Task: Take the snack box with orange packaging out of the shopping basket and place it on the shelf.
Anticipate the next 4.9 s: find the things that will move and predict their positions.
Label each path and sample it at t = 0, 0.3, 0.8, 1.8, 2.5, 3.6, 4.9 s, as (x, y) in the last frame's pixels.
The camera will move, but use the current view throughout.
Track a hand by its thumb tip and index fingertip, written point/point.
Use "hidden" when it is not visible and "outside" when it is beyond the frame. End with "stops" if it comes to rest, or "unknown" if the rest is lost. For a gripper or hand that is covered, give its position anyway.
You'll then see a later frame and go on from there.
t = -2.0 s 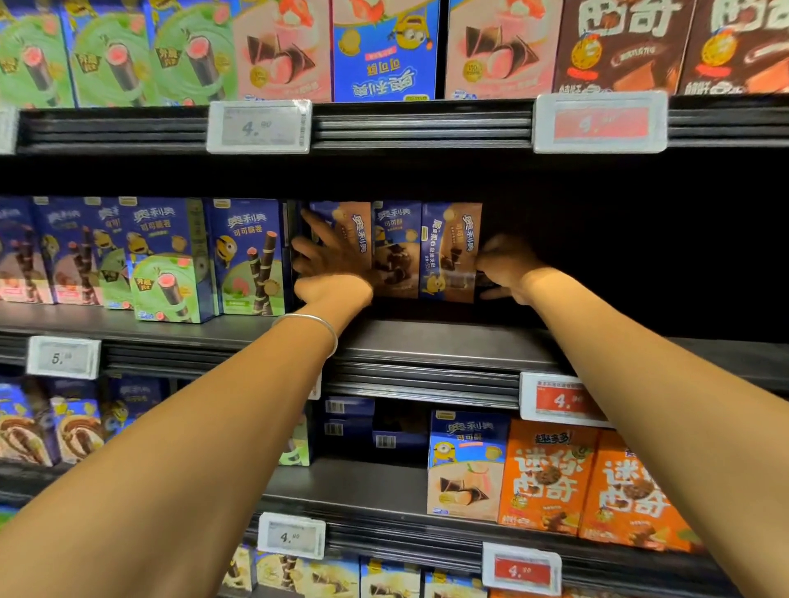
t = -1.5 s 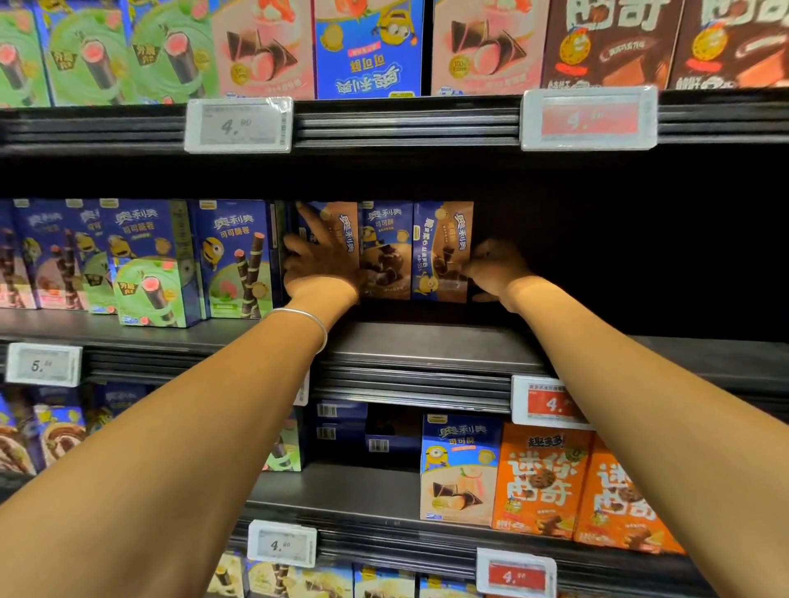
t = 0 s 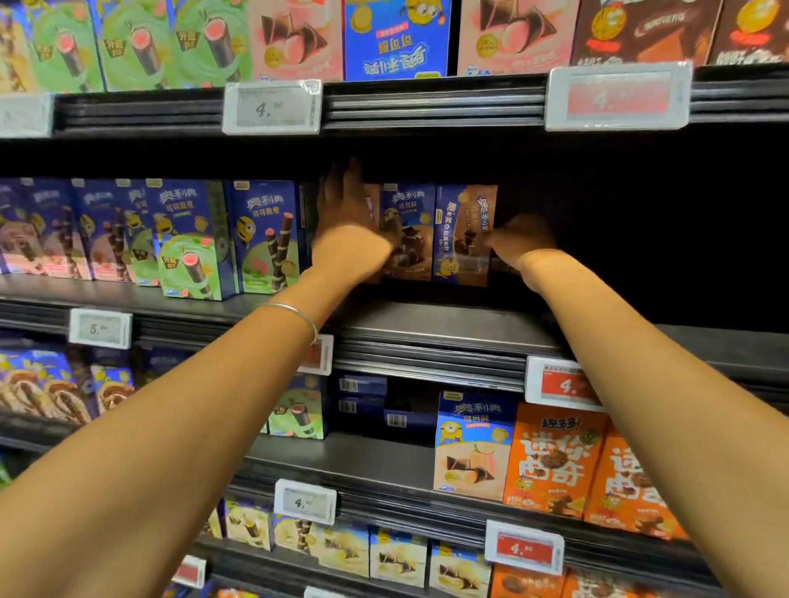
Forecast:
left hand: (392, 221)/(351, 158) (306, 235)/(284, 206) outside outside outside outside outside
right hand: (471, 236)/(485, 233) (458, 224)/(464, 221) outside outside outside outside outside

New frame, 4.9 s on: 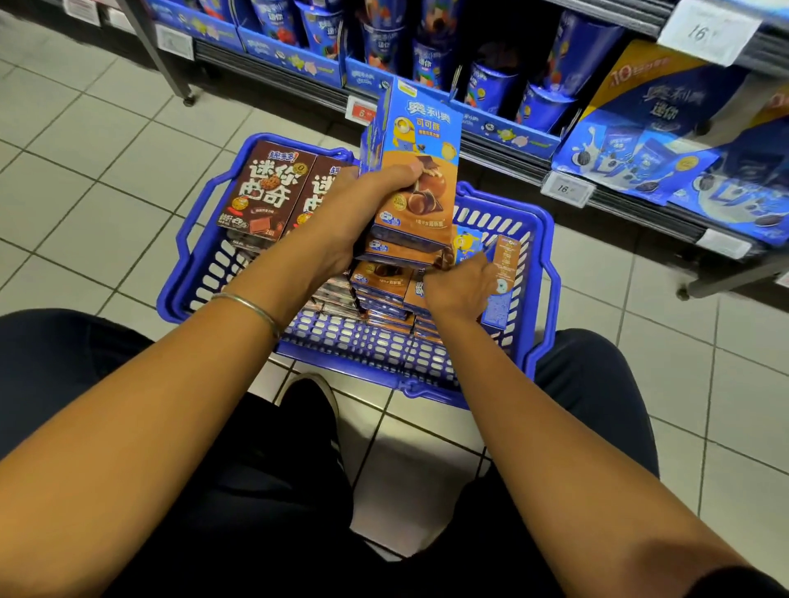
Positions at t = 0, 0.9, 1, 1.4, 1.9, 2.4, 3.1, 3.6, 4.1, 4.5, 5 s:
orange and blue Oreo box: (401, 252) (391, 232) (392, 230) (404, 250) (398, 241) (388, 245) (394, 248) (401, 252) (399, 239) (379, 223) hidden
orange and blue Oreo box: (417, 166) (418, 142) (418, 139) (391, 162) (396, 219) (382, 222) (391, 229) (401, 236) hidden hidden hidden
orange and blue Oreo box: (466, 249) (504, 176) (507, 169) (454, 139) (400, 112) (375, 120) (385, 139) (407, 213) (401, 202) (389, 175) hidden
orange and blue Oreo box: (385, 276) (385, 276) (385, 276) (385, 276) (385, 276) (383, 267) (479, 91) (414, 106) (427, 100) (426, 33) hidden
left hand: (422, 171)/(401, 180) (423, 127)/(386, 134) (424, 123)/(388, 136) (409, 126)/(421, 162) (332, 106)/(416, 130) (313, 123)/(395, 145) (337, 131)/(406, 154) (355, 146)/(409, 163) (356, 137)/(396, 158) (325, 68)/(387, 121) unknown
right hand: (435, 266)/(476, 256) (520, 208)/(520, 184) (525, 203)/(524, 176) (482, 165)/(472, 150) (468, 210)/(460, 225) (383, 277)/(399, 273) (514, 135)/(504, 129) (453, 136)/(429, 146) (451, 125)/(424, 132) outside/(430, 48) unknown

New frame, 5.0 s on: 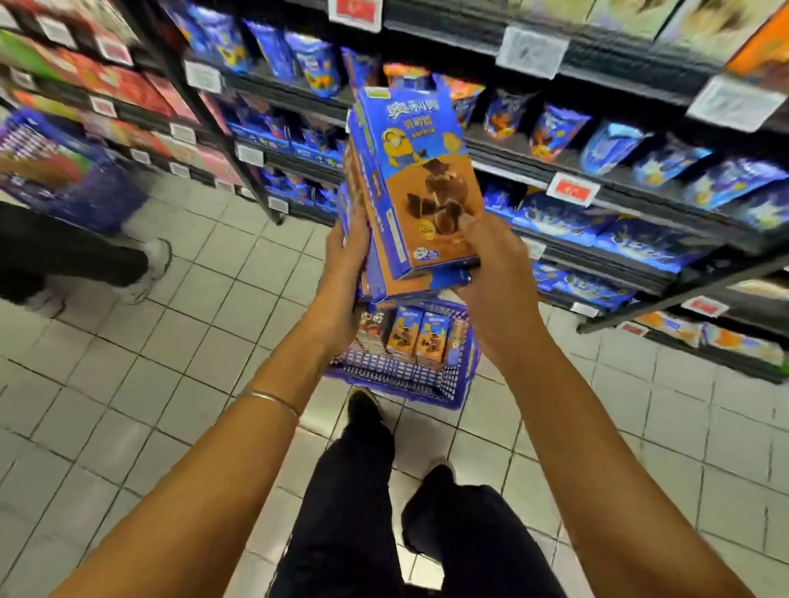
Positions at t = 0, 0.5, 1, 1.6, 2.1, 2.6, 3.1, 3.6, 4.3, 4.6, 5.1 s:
orange and blue Oreo box: (418, 318) (546, 183) (599, 92) hidden hidden hidden hidden hidden hidden hidden hidden
left hand: (390, 217)/(383, 223) outside unknown

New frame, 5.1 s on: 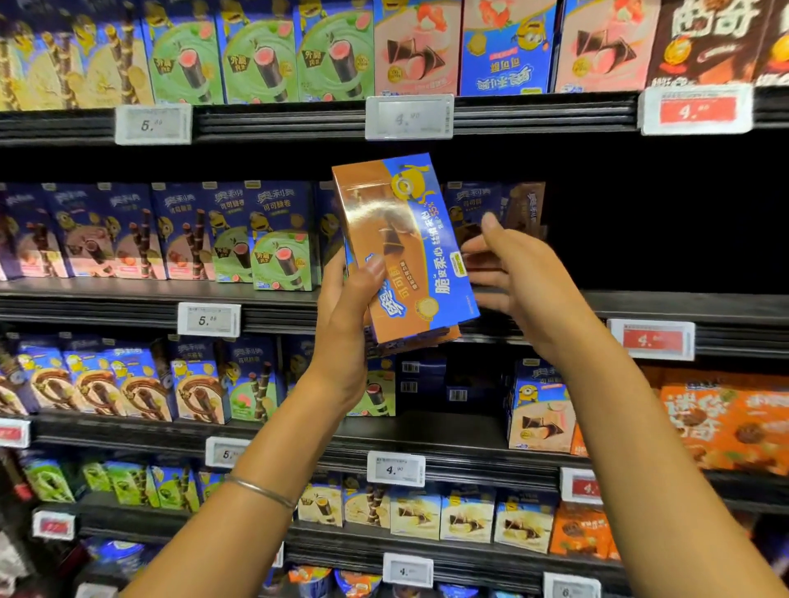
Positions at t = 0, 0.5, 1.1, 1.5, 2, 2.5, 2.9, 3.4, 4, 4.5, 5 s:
orange and blue Oreo box: (419, 342) (412, 386) (400, 362) (418, 354) (419, 356) (411, 359) (408, 368) (384, 387) (322, 326) (325, 306) (354, 283)
orange and blue Oreo box: hidden (359, 302) (377, 275) (394, 266) (398, 266) (393, 272) (392, 279) (392, 300) (437, 231) (413, 234) (422, 230)
orange and blue Oreo box: (406, 249) (421, 276) (532, 237) (551, 237) (534, 233) (527, 230) (539, 221) stops
left hand: (385, 264)/(383, 256) (365, 282)/(379, 288) (355, 266)/(361, 270) (373, 256)/(375, 264) (375, 254)/(378, 261) (370, 262)/(375, 268) (370, 270)/(373, 277) (327, 275)/(352, 277) (294, 299)/(285, 287) (296, 279)/(286, 266) (326, 261)/(319, 248)
right hand: (480, 216)/(460, 248) (444, 279)/(445, 303) (533, 252)/(541, 262) (558, 251)/(575, 260) (557, 254)/(563, 258) (549, 256)/(557, 246) (488, 222)/(479, 237) (410, 291)/(411, 302) (446, 226)/(456, 230) (442, 247)/(448, 247) (431, 212)/(440, 229)

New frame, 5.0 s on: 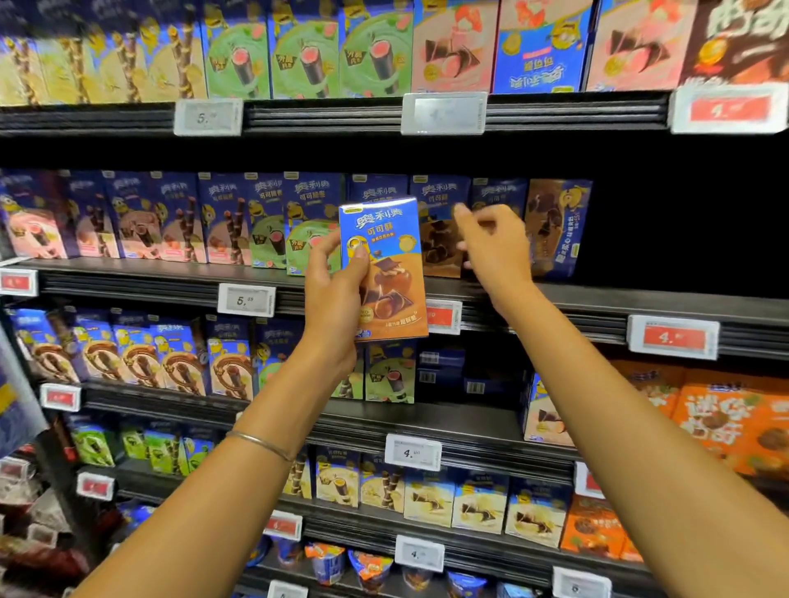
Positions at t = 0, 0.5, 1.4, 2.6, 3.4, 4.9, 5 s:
orange and blue Oreo box: (385, 269) (492, 225) (500, 227) (503, 228) (503, 228) hidden hidden
orange and blue Oreo box: (557, 228) (557, 228) (557, 228) (557, 227) (572, 234) hidden hidden
left hand: (358, 248)/(352, 236) (462, 230)/(430, 200) (455, 230)/(458, 159) (477, 254)/(473, 158) (450, 268)/(428, 222) outside outside
right hand: (459, 205)/(467, 222) (493, 211)/(508, 208) (511, 237)/(525, 237) (554, 200)/(544, 223) (616, 228)/(601, 227) outside outside

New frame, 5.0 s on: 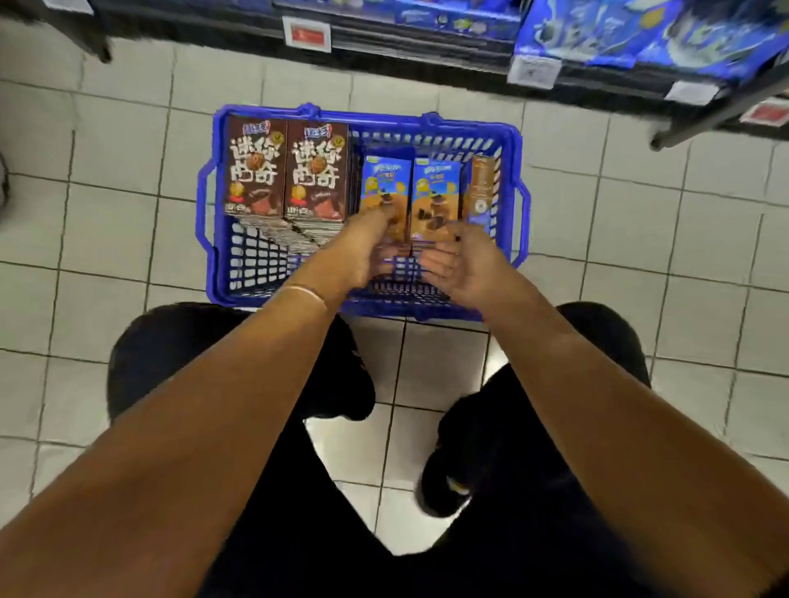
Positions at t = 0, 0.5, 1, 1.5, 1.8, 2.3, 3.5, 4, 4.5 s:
orange and blue Oreo box: (435, 201) (434, 205) (434, 207) (438, 201) (436, 203) (415, 196) (380, 188) (373, 189) (373, 192)
orange and blue Oreo box: hidden hidden hidden hidden hidden hidden (437, 211) (416, 182) (431, 202)
orange and blue Oreo box: (385, 195) (389, 201) (393, 203) (393, 205) (393, 207) hidden (395, 269) stops
left hand: (402, 209)/(407, 223) (395, 200)/(400, 220) (400, 195)/(404, 213) (397, 210)/(397, 220) (392, 208)/(390, 216) (427, 187)/(437, 201) (389, 183)/(396, 189) (385, 184)/(389, 188) (383, 185)/(385, 189)
right hand: (437, 227)/(426, 244) (435, 222)/(424, 228) (434, 212)/(424, 224) (435, 198)/(421, 200) (434, 202)/(421, 211) (427, 220)/(422, 214) (391, 221)/(393, 228) (412, 212)/(410, 220) (419, 216)/(415, 213)

